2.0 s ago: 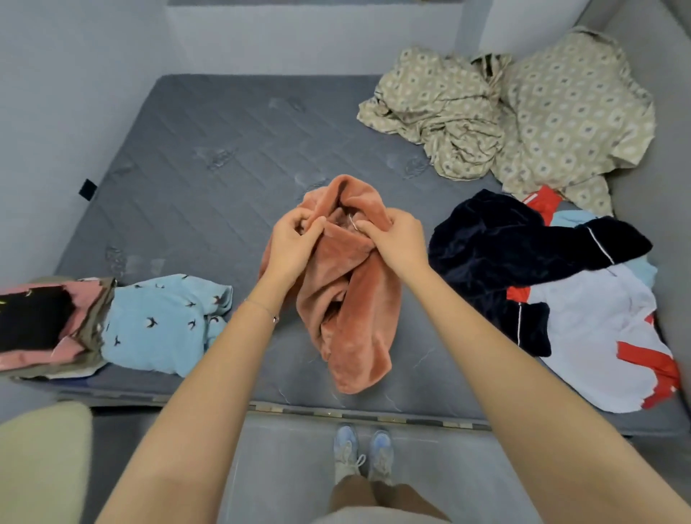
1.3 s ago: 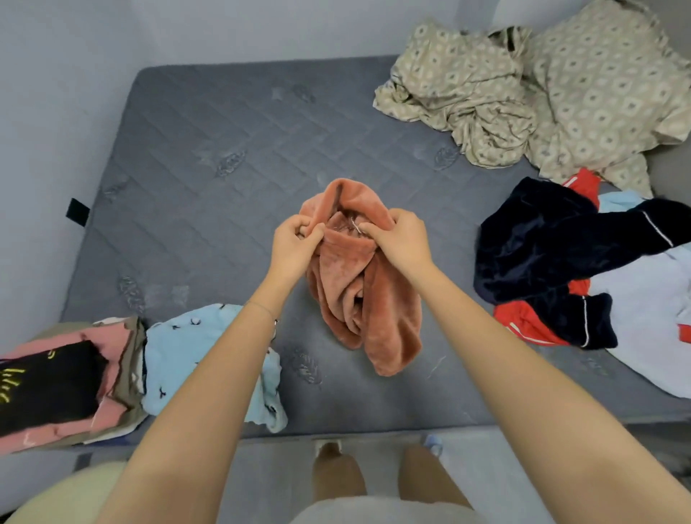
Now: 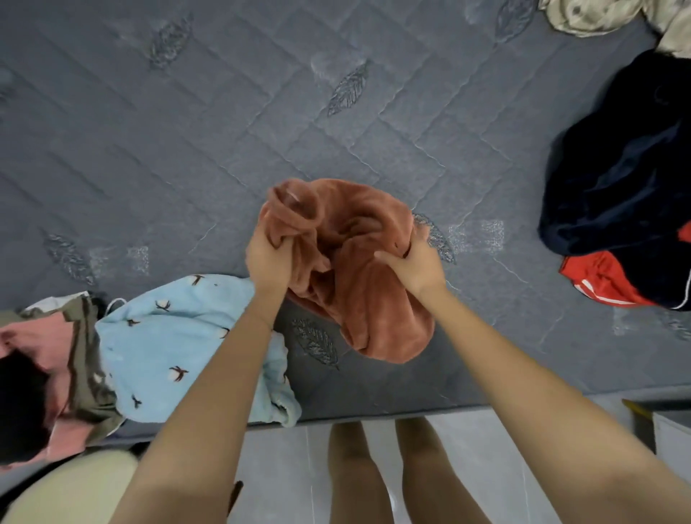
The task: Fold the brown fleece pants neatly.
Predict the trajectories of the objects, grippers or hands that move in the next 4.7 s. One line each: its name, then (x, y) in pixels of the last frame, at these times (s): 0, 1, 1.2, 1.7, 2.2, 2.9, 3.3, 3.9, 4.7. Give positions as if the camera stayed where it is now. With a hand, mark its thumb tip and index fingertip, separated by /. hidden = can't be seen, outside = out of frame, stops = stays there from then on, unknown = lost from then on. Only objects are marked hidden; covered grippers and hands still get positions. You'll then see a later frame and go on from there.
brown fleece pants: (351, 265) (332, 223) (331, 224) (331, 219) (318, 234) (282, 310) (242, 292) (237, 270) (254, 304)
left hand: (288, 227)/(282, 224) (278, 242)/(272, 246) (278, 250)/(263, 241) (357, 282)/(336, 255) (335, 207)/(337, 208) (258, 64)/(272, 138) (41, 0)/(69, 49) outside outside/(22, 138)
right hand: (375, 252)/(397, 248) (367, 277)/(396, 234) (358, 272)/(378, 229) (351, 244)/(358, 232) (345, 211)/(359, 178) (296, 239)/(297, 183) (373, 156)/(377, 164) (430, 167)/(459, 172) (453, 148)/(478, 133)

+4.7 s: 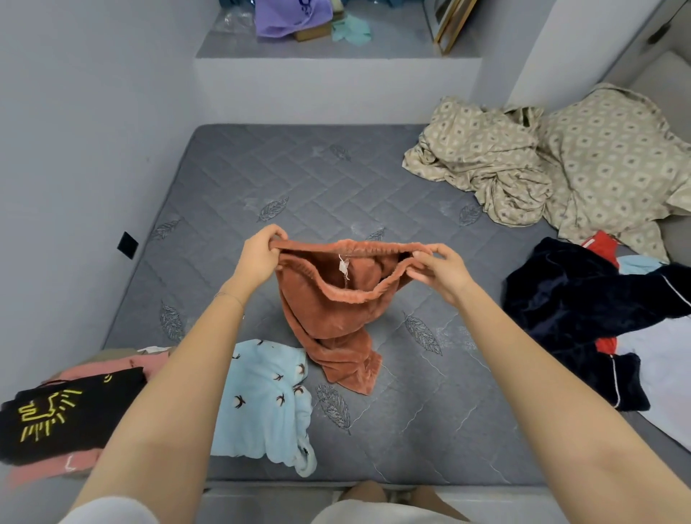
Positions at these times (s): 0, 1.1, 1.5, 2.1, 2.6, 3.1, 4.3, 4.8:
brown fleece pants: (337, 308) (360, 277) (359, 277) (364, 284) (363, 283) (350, 279) (362, 295) (374, 279)
left hand: (269, 248)/(284, 242) (289, 218)/(294, 214) (320, 219)/(302, 197) (318, 249)/(318, 241) (299, 241)/(297, 236) (285, 218)/(282, 214) (383, 270)/(389, 249) (359, 247)/(364, 251)
right hand: (414, 258)/(421, 253) (441, 207)/(425, 218) (436, 207)/(413, 219) (427, 226)/(423, 226) (418, 244)/(419, 234) (408, 238)/(404, 234) (372, 219)/(382, 237) (392, 222)/(381, 218)

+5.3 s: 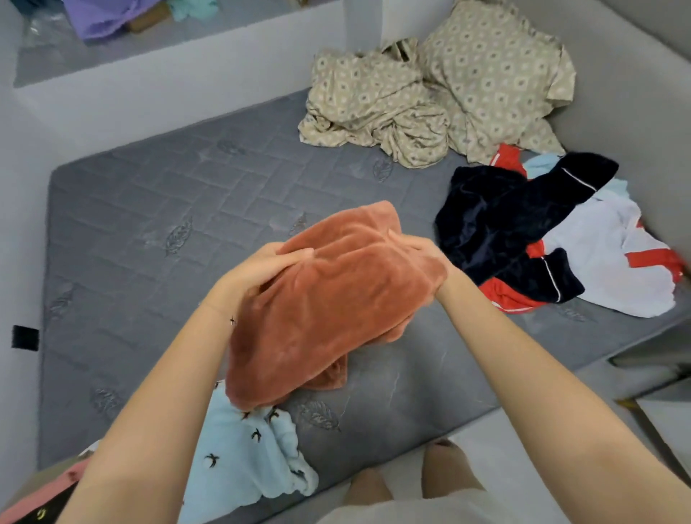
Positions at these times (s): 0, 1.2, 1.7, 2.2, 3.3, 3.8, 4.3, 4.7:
brown fleece pants: (329, 308) (413, 274) (408, 278) (385, 290) (394, 282) (398, 286) (408, 294) (402, 289)
left hand: (313, 252)/(318, 253) (449, 247)/(438, 235) (373, 292)/(360, 277) (294, 323)/(291, 314) (305, 310)/(306, 300) (355, 331)/(349, 328) (317, 350)/(306, 350) (302, 311)/(307, 311)
right hand: (378, 243)/(371, 252) (495, 237)/(507, 224) (402, 283)/(402, 258) (332, 320)/(337, 292) (361, 297)/(355, 290) (358, 336)/(358, 331) (376, 359)/(371, 345) (366, 312)/(364, 286)

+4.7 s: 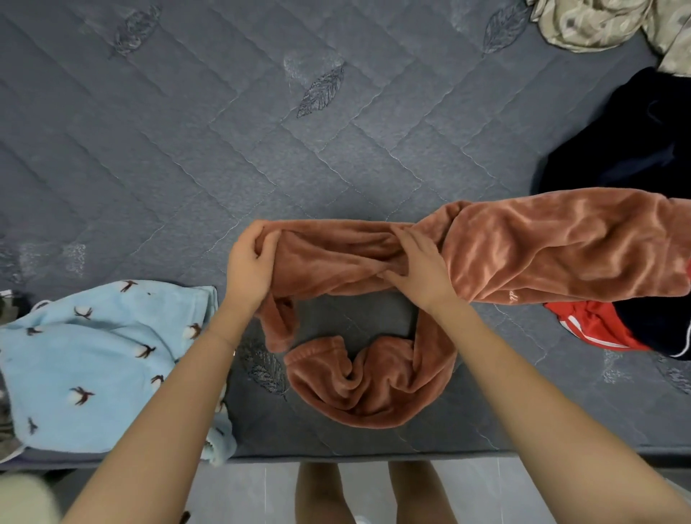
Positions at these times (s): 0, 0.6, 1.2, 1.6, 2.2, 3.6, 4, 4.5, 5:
brown fleece pants: (459, 259) (431, 244) (423, 244) (412, 224) (408, 221) (432, 241) (441, 245) (447, 248) (449, 232)
left hand: (274, 232)/(284, 235) (265, 203)/(265, 208) (241, 269)/(218, 255) (184, 174)/(175, 177) (205, 177)/(202, 181) (321, 249)/(320, 214) (383, 228)/(384, 204) (390, 227)/(380, 215) (385, 170)/(387, 164)
right hand: (380, 269)/(394, 225) (329, 246)/(339, 224) (335, 233)/(338, 234) (349, 166)/(354, 174) (351, 191)/(353, 194) (359, 232)/(377, 202) (426, 223)/(440, 199) (468, 197)/(471, 202) (486, 171)/(486, 176)

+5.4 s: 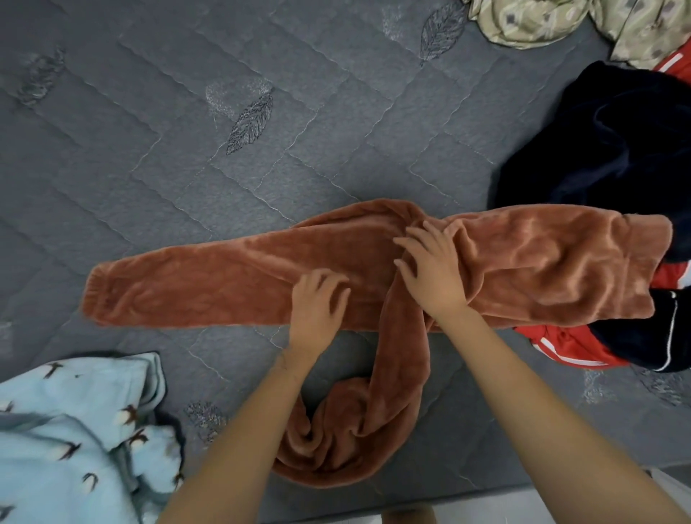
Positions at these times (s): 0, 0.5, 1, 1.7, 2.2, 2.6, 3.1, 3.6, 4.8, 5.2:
brown fleece pants: (394, 276) (397, 283) (378, 278) (373, 278) (347, 286) (339, 276) (319, 278) (247, 284) (272, 278) (280, 277)
left hand: (345, 292)/(344, 281) (379, 419)/(362, 385) (267, 316)/(270, 314) (287, 400)/(286, 390) (117, 304)/(121, 293) (121, 313)/(119, 306) (147, 310)/(145, 327) (39, 262)/(32, 256) (22, 262)/(34, 269) (37, 266)/(52, 291)
right hand: (400, 261)/(398, 241) (394, 338)/(409, 295) (344, 303)/(352, 269) (329, 315)/(332, 313) (297, 251)/(305, 241) (236, 282)/(250, 271) (196, 298)/(207, 293) (173, 241)/(179, 259) (200, 257)/(219, 253) (187, 259)/(209, 287)

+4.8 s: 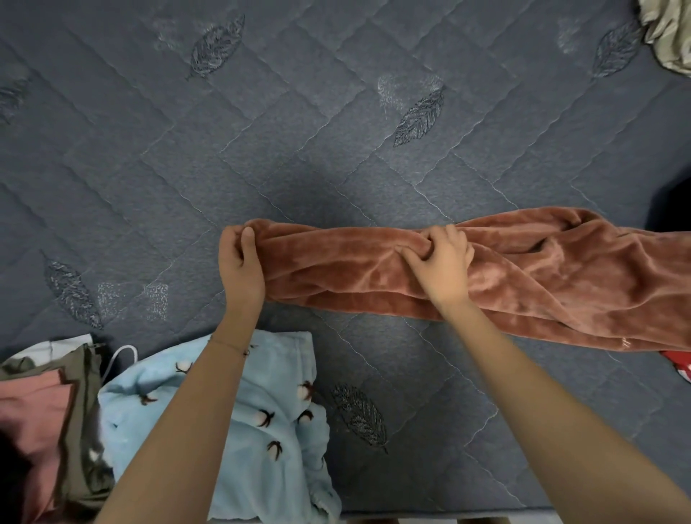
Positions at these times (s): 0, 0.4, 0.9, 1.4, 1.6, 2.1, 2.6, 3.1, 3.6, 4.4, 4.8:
brown fleece pants: (502, 276) (508, 276) (509, 276) (516, 273) (522, 272) (549, 275) (544, 275) (559, 279) (562, 278) (591, 275) (593, 277)
left hand: (246, 230)/(255, 238) (249, 235)/(259, 261) (281, 251)/(283, 265) (266, 235)/(268, 241) (307, 246)/(282, 216) (457, 299)/(453, 272) (468, 302)/(468, 297) (527, 290)/(525, 275) (569, 245)/(557, 243) (679, 311)/outside (678, 313)/(682, 256)
right hand: (398, 246)/(416, 244) (394, 247)/(413, 276) (412, 276)/(411, 263) (427, 225)/(423, 214) (429, 245)/(433, 213) (505, 281)/(527, 251) (553, 306)/(550, 306) (583, 310)/(595, 285) (627, 294)/(660, 254) outside outside

